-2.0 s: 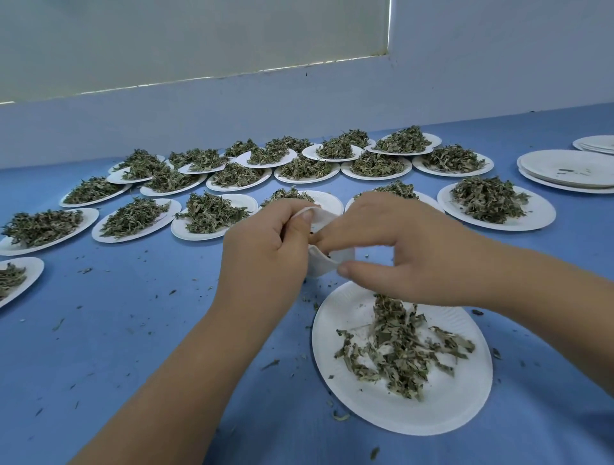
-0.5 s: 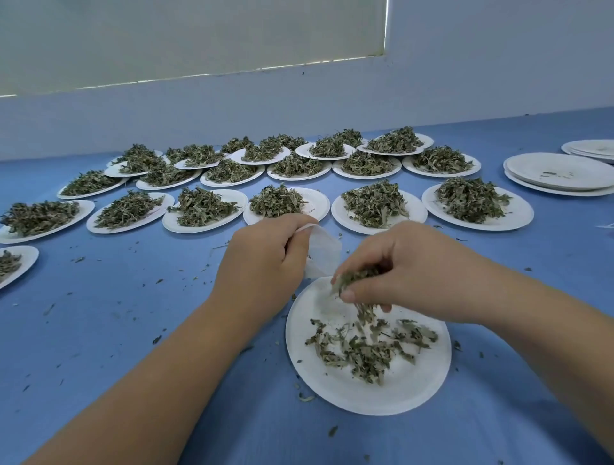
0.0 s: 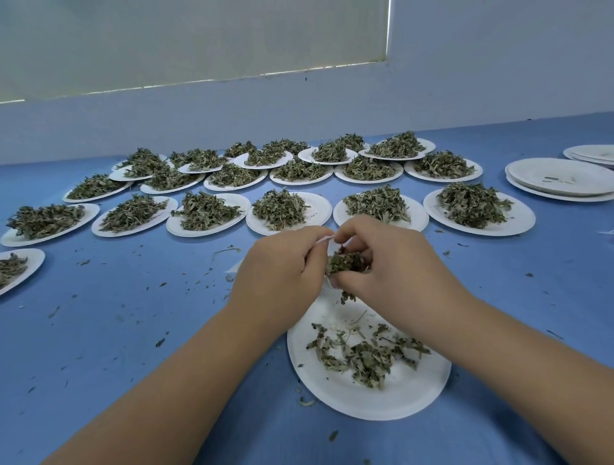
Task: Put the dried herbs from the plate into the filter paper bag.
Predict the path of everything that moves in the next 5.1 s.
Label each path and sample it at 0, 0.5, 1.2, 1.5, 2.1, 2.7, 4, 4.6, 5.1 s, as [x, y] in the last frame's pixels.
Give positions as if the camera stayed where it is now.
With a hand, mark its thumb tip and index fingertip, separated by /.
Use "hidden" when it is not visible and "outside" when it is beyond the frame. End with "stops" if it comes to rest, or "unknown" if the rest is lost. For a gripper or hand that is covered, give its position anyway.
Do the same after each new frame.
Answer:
white filter paper bag: [326, 259] [325, 257] [329, 258] [331, 257] [321, 249] [326, 249] [313, 210] [314, 229] [323, 237]
loose dried herbs: [347, 266] [346, 257] [336, 264] [336, 259] [368, 351] [368, 351] [368, 351] [353, 293] [350, 294]
left hand: [324, 235]/[339, 233] [319, 233]/[334, 227] [321, 232]/[347, 232] [319, 232]/[340, 227] [306, 223]/[328, 219] [304, 222]/[330, 222] [293, 184]/[306, 183] [292, 206]/[306, 203] [305, 216]/[319, 217]
right hand: [325, 275]/[325, 242] [330, 265]/[334, 245] [340, 256]/[334, 256] [338, 252]/[336, 253] [374, 252]/[325, 245] [370, 237]/[360, 239] [361, 271]/[377, 263] [345, 299]/[345, 274] [352, 300]/[337, 300]

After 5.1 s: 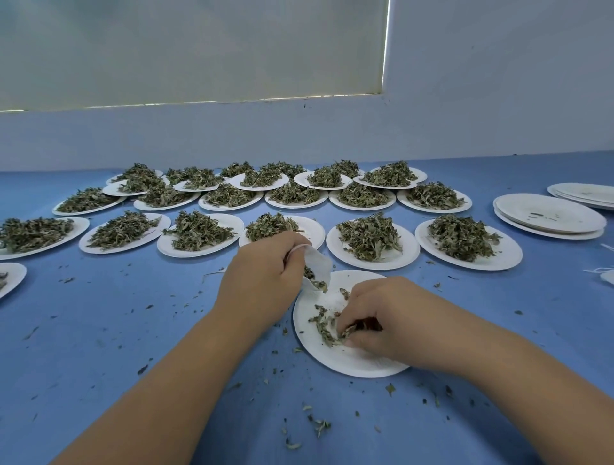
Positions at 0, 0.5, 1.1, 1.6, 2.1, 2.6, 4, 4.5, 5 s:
loose dried herbs: [341, 328] [350, 281] [321, 273] [318, 268] [312, 264] [325, 323] [345, 332] [337, 333] [348, 291]
left hand: [298, 244]/[312, 246] [309, 253]/[322, 252] [309, 250]/[327, 252] [306, 248]/[325, 251] [301, 241]/[320, 242] [292, 235]/[309, 234] [292, 238]/[310, 241] [295, 240]/[312, 240] [301, 245]/[315, 244]
right hand: [343, 333]/[327, 332] [336, 283]/[329, 281] [313, 279]/[317, 259] [320, 278]/[313, 254] [346, 268]/[313, 259] [347, 258]/[319, 257] [330, 339]/[303, 337] [328, 340]/[304, 335] [338, 299]/[325, 299]

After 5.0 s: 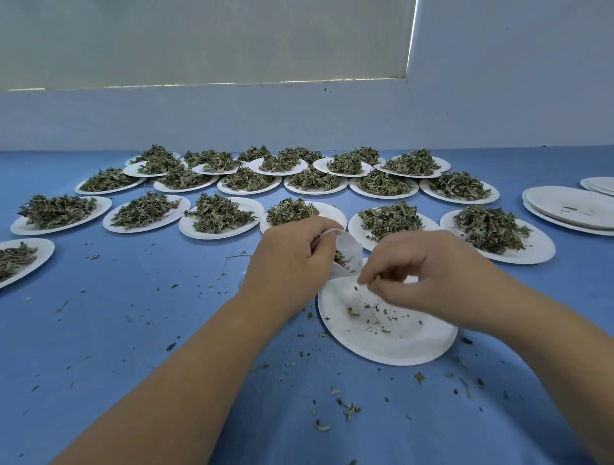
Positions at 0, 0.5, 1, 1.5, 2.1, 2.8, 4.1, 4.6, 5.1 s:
white filter paper bag: [345, 253] [346, 254] [369, 263] [368, 263] [370, 256] [383, 259] [361, 232] [390, 227] [292, 237]
loose dried herbs: [382, 277] [347, 257] [353, 260] [360, 263] [364, 252] hidden [342, 240] hidden hidden
left hand: [329, 230]/[343, 229] [334, 231]/[352, 233] [354, 237]/[375, 237] [349, 233]/[372, 233] [353, 226]/[377, 226] [375, 231]/[394, 232] [328, 207]/[358, 203] [375, 243]/[354, 200] [292, 295]/[272, 229]
right hand: [369, 285]/[356, 284] [353, 260]/[344, 254] [349, 264]/[347, 251] [350, 286]/[331, 255] [364, 246]/[356, 241] [357, 246]/[346, 246] [351, 281]/[331, 204] [363, 241]/[355, 245] [312, 236]/[295, 239]

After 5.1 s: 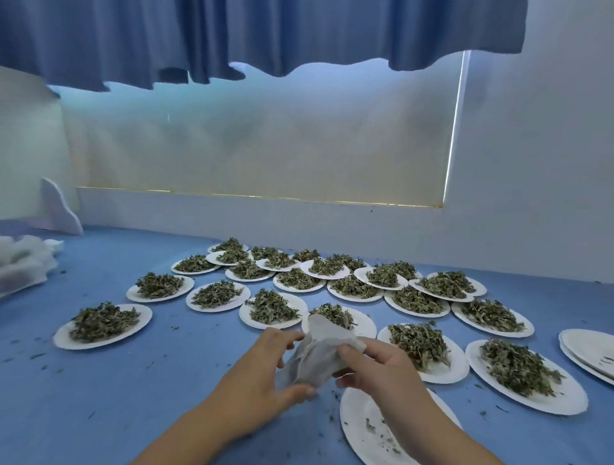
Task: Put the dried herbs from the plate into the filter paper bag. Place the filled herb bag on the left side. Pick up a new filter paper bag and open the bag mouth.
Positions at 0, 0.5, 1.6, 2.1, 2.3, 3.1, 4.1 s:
white filter paper bag: [321, 353] [71, 342] outside outside stops
white paper plate: [389, 430] [389, 430] [389, 430] [389, 430] [389, 430] [389, 430] [558, 406]
left hand: [318, 394]/[311, 337] [76, 378]/[74, 348] outside outside [56, 326]/[57, 333] [357, 399]/[324, 412] [475, 398]/[474, 414]
right hand: [338, 348]/[325, 349] [93, 330]/[73, 341] [44, 339]/[31, 346] [53, 354]/[45, 351] [100, 350]/[89, 348] [461, 403]/[455, 406] outside

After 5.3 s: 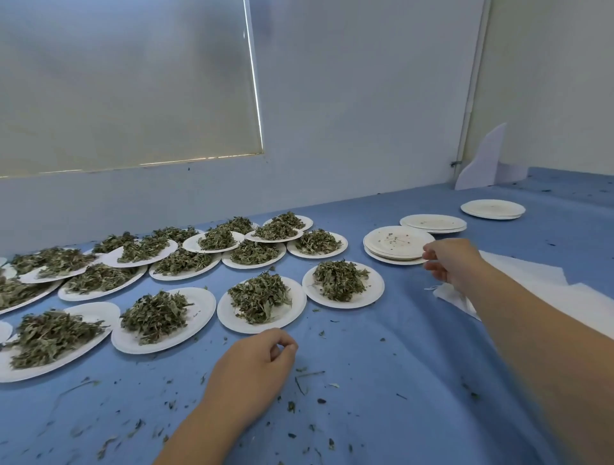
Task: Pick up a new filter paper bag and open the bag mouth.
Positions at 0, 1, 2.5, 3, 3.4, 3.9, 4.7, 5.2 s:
white filter paper bag: [499, 283] [508, 292] outside outside outside outside [154, 398] [313, 313]
paper plate heaped with dried herbs: outside outside outside outside outside outside outside [210, 447]
left hand: [292, 339]/[297, 353] [289, 350]/[298, 359] outside outside outside outside outside outside
right hand: [425, 253]/[423, 254] [425, 279]/[441, 297] [18, 439]/outside outside [0, 458]/outside [9, 449]/outside [155, 330]/[145, 345] [308, 266]/[307, 281]

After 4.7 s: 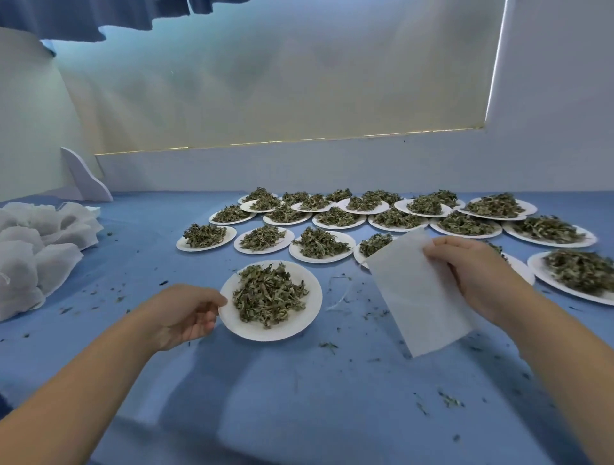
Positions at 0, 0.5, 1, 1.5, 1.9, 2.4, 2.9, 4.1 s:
white filter paper bag: [420, 292] [586, 275] [576, 246] [435, 230] [436, 260] [420, 260] [425, 279] [417, 263]
paper plate heaped with dried herbs: [270, 300] [449, 348] [503, 388] stops
left hand: [227, 307]/[218, 307] [389, 331]/[388, 334] [427, 340]/[431, 337] [421, 226]/[408, 197] [418, 258]/[412, 270] [406, 250]/[407, 267] [424, 274]/[424, 284] [405, 269]/[403, 268]
right hand: [420, 250]/[416, 257] [588, 232]/[590, 243] [586, 197]/[579, 208] [445, 208]/[436, 208] [453, 248]/[443, 246] [439, 258]/[457, 263] [430, 262]/[440, 270] [431, 290]/[441, 290]

